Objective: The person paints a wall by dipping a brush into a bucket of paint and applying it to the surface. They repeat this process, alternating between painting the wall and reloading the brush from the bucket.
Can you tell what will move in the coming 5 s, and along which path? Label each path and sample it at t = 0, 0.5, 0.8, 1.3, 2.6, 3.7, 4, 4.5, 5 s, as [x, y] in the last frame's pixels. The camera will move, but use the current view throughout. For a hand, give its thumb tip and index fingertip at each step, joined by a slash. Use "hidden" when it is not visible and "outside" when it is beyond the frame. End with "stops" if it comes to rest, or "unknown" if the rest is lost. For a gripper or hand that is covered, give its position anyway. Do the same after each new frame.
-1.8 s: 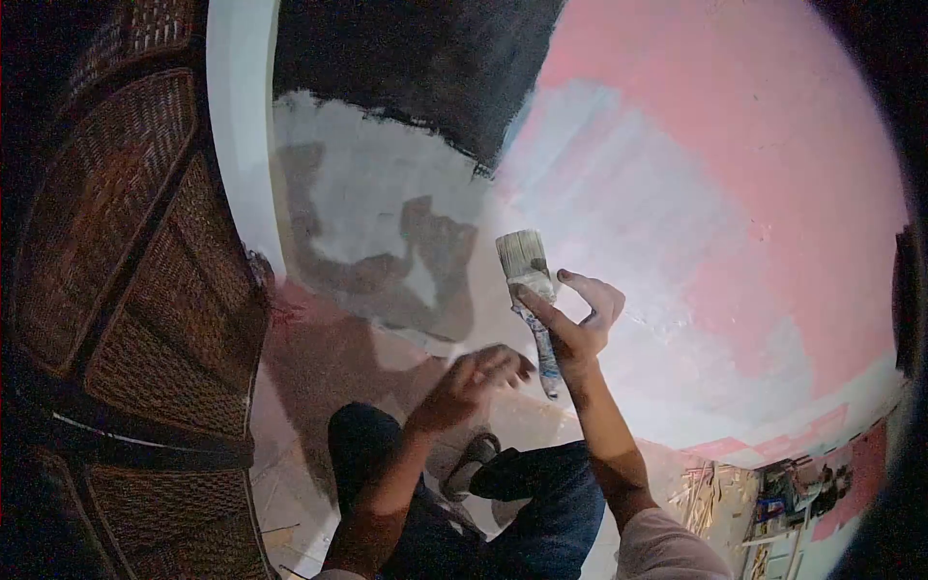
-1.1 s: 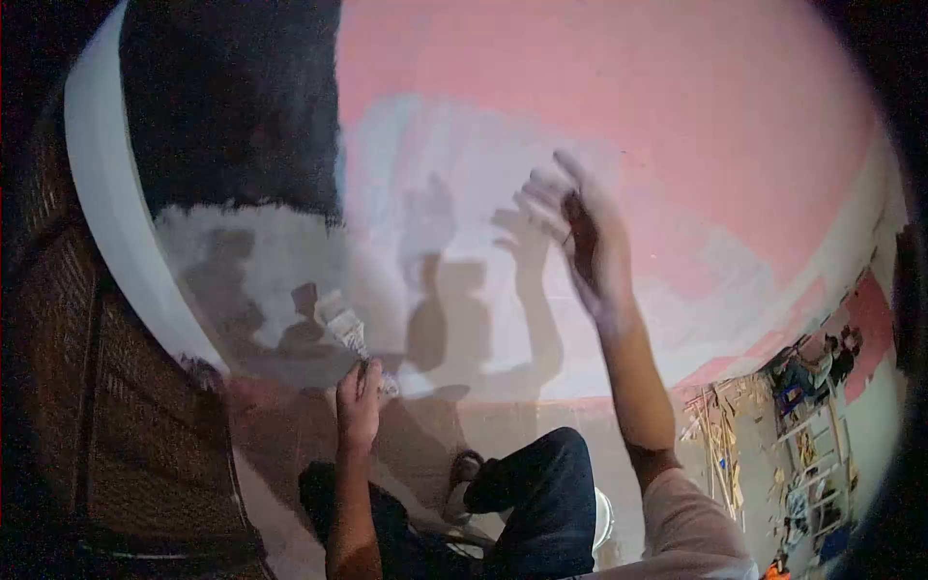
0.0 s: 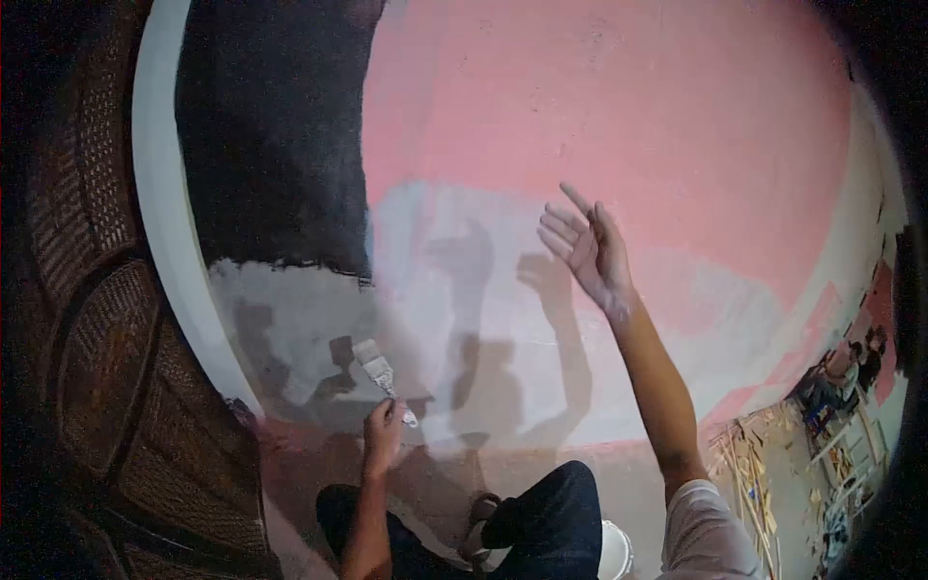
paintbrush: [383, 377] [400, 367] [402, 362] [408, 353] [372, 225] [372, 288] [382, 344] [394, 300] [431, 166]
left hand: [400, 401]/[399, 411] [402, 403]/[401, 394] [402, 411]/[408, 415] [434, 446]/[429, 443] stops
right hand: [598, 205]/[563, 190] [408, 395]/[399, 393] [406, 385]/[398, 389] [429, 349]/[422, 353] [389, 248]/[363, 230] [394, 312]/[372, 300] [396, 346]/[380, 339] [415, 317]/[397, 305] [443, 189]/[423, 176]

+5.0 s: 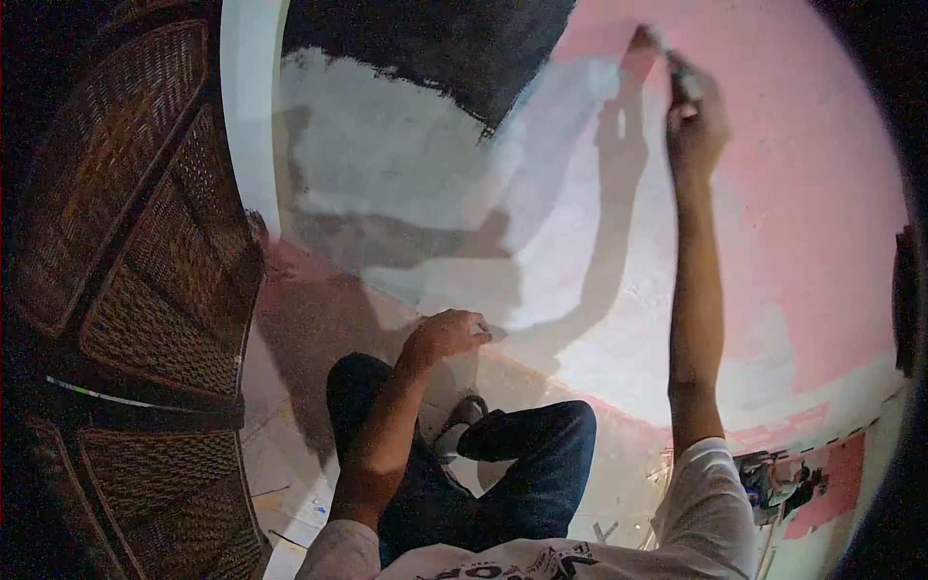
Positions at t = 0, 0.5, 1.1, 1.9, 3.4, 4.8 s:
paintbrush: [676, 65] [719, 56] [509, 251] [551, 392] [581, 403] [569, 389]
left hand: [487, 342]/[481, 334] [483, 340]/[476, 334] [471, 335]/[465, 328] [515, 389]/[512, 387] [519, 407]/[516, 395] [496, 393]/[514, 397]
right hand: [672, 94]/[662, 69] [716, 76]/[712, 51] [512, 271]/[504, 251] [568, 399]/[557, 397] [570, 430]/[559, 417] [558, 423]/[548, 404]

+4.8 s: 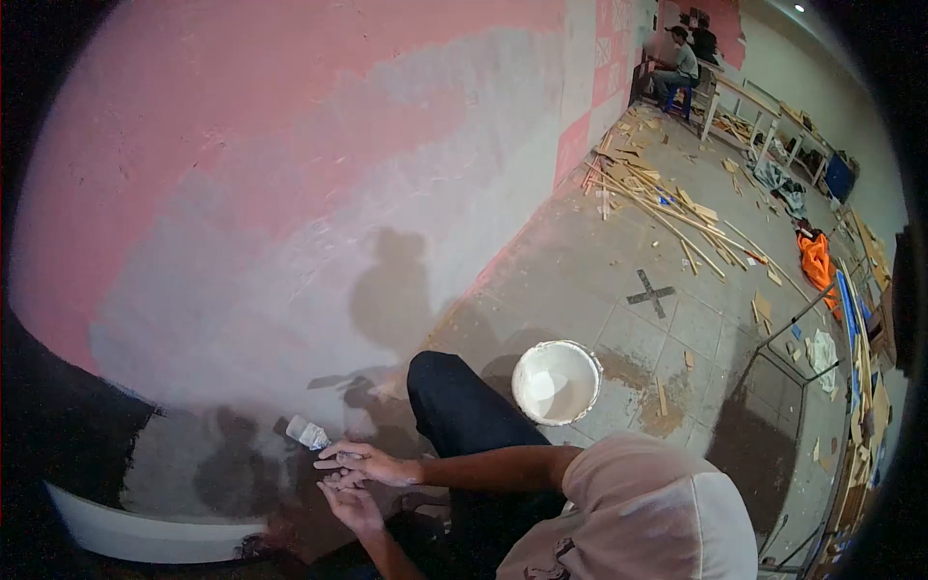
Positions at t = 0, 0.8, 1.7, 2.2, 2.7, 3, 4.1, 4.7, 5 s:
paintbrush: [313, 438] [327, 419] [337, 412] [345, 383] [336, 369] [329, 358] [312, 410] [285, 419] [280, 418]
left hand: [316, 485]/[326, 469] [327, 468]/[333, 448] [336, 456]/[342, 452] [324, 457]/[326, 470] unknown
right hand: [340, 459]/[322, 460] [346, 436]/[329, 437] [349, 427]/[334, 429] [353, 398]/[337, 397] unknown

